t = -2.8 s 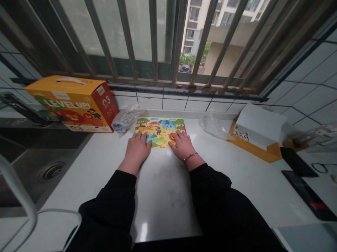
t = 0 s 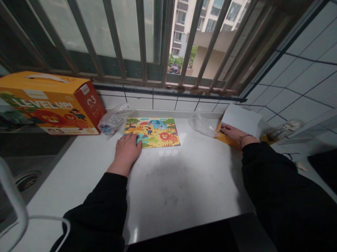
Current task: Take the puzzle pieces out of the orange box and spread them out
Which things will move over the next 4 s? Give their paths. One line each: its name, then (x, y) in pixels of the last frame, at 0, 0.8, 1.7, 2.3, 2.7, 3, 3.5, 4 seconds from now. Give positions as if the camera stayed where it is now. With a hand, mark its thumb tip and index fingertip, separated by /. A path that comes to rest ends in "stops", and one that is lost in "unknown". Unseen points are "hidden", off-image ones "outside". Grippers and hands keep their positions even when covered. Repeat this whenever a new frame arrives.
stack of puzzle pieces: (224, 128) (224, 128) (225, 131) (228, 133) (235, 131) (231, 136) stops
right hand: (221, 129)/(220, 129) (222, 130)/(222, 127) (222, 138)/(222, 133) (226, 138)/(224, 133) (232, 134)/(233, 129) (230, 140)/(226, 135) (223, 136)/(226, 135) (224, 139)/(229, 137)

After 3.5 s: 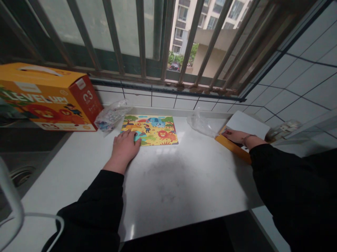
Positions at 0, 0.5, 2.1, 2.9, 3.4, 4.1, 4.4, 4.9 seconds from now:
stack of puzzle pieces: (226, 132) (227, 133) (255, 128) (164, 157) (174, 166) (176, 170) (176, 169) (174, 167)
teal-backed puzzle piece: hidden hidden hidden hidden hidden (188, 157) (191, 154) (176, 155)
left hand: (139, 139)/(135, 134) (139, 139)/(136, 134) (139, 139)/(136, 134) (169, 169)/(170, 148) (168, 173)/(172, 155) (170, 175)/(174, 157) (170, 175)/(173, 158) (169, 174)/(171, 151)
right hand: (221, 136)/(223, 135) (221, 139)/(226, 137) (247, 125)/(252, 124) (162, 168)/(160, 151) (175, 179)/(177, 154) (194, 161)/(190, 156) (193, 156)/(189, 155) (180, 157)/(173, 154)

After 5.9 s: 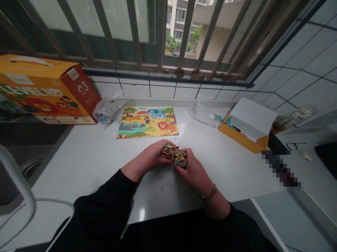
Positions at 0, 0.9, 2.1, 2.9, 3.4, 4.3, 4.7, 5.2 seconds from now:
stack of puzzle pieces: (174, 155) (175, 156) (176, 153) (182, 150) (181, 151) (177, 150) (180, 151) (180, 152)
pale green puzzle piece: hidden hidden (164, 174) (164, 170) (171, 162) hidden hidden hidden
left hand: (171, 163)/(172, 147) (171, 160)/(173, 151) (174, 162)/(174, 142) (162, 177)/(164, 162) (170, 166)/(166, 159) (181, 159)/(179, 140) (182, 159)/(182, 147) (181, 160)/(182, 149)
right hand: (177, 167)/(180, 155) (181, 163)/(180, 156) (174, 160)/(174, 150) (177, 153)/(180, 144) (176, 156)/(177, 144) (183, 145)/(181, 144) (204, 126)/(201, 123) (219, 120)/(219, 117)

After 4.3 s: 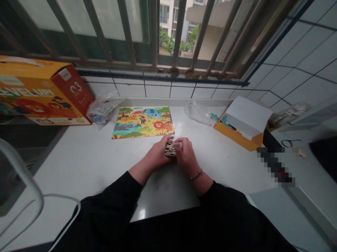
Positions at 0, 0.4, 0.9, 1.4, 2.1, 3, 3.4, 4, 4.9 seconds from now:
teal and green puzzle piece: (214, 117) (214, 117) (213, 115) (217, 107) (181, 136) (182, 134) (180, 135) (179, 139) hidden
left hand: (176, 159)/(174, 139) (177, 158)/(177, 146) (176, 159)/(177, 149) (176, 160)/(177, 149) (176, 160)/(177, 146) (177, 158)/(174, 147) stops
right hand: (177, 144)/(176, 143) (198, 125)/(196, 122) (215, 119)/(215, 116) (215, 107)/(219, 108) (180, 137)/(182, 138) (184, 135)/(183, 135) (182, 137)/(182, 135) (180, 140)/(180, 139) (206, 111)/(206, 113)

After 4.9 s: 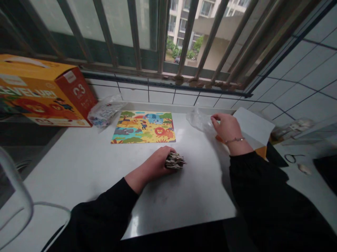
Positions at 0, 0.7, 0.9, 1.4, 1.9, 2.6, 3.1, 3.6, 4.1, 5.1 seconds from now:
small colorful puzzle piece: hidden (217, 119) (217, 120) (219, 116) (177, 149) hidden hidden hidden hidden hidden
red puzzle piece: hidden hidden hidden hidden (240, 139) (240, 139) (238, 139) (245, 127) (180, 149) hidden
left hand: (177, 170)/(175, 157) (178, 171)/(176, 158) (178, 171)/(176, 158) (177, 172)/(175, 158) (175, 172)/(173, 142) (173, 168)/(170, 152) (174, 167)/(172, 155) (174, 170)/(173, 156) (174, 171)/(170, 152) (176, 170)/(174, 157)
right hand: (209, 120)/(209, 123) (215, 121)/(216, 121) (215, 119)/(217, 120) (216, 114)/(218, 119) (180, 150)/(178, 151) (186, 146)/(185, 147) (238, 139)/(240, 142) (248, 130)/(246, 129) (182, 150)/(178, 150) (225, 135)/(227, 135)

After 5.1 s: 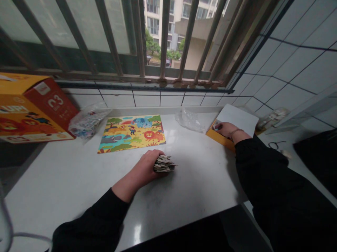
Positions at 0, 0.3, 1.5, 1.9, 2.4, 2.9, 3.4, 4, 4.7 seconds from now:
small bunch of blue and yellow puzzle pieces: (216, 127) (219, 129) (216, 130) (216, 127) (215, 128) (189, 141) (179, 150) (179, 154) hidden
left hand: (168, 173)/(165, 160) (168, 173)/(165, 159) (167, 173)/(165, 159) (167, 173)/(165, 159) (168, 173)/(165, 159) (168, 174)/(165, 159) (167, 175)/(165, 159) (168, 175)/(165, 160) (168, 174)/(166, 150)
right hand: (214, 132)/(216, 131) (215, 130)/(223, 132) (216, 135)/(219, 136) (213, 132)/(216, 133) (214, 132)/(215, 132) (187, 143)/(188, 142) (177, 155)/(178, 147) (178, 164)/(181, 157) (165, 153)/(157, 155)

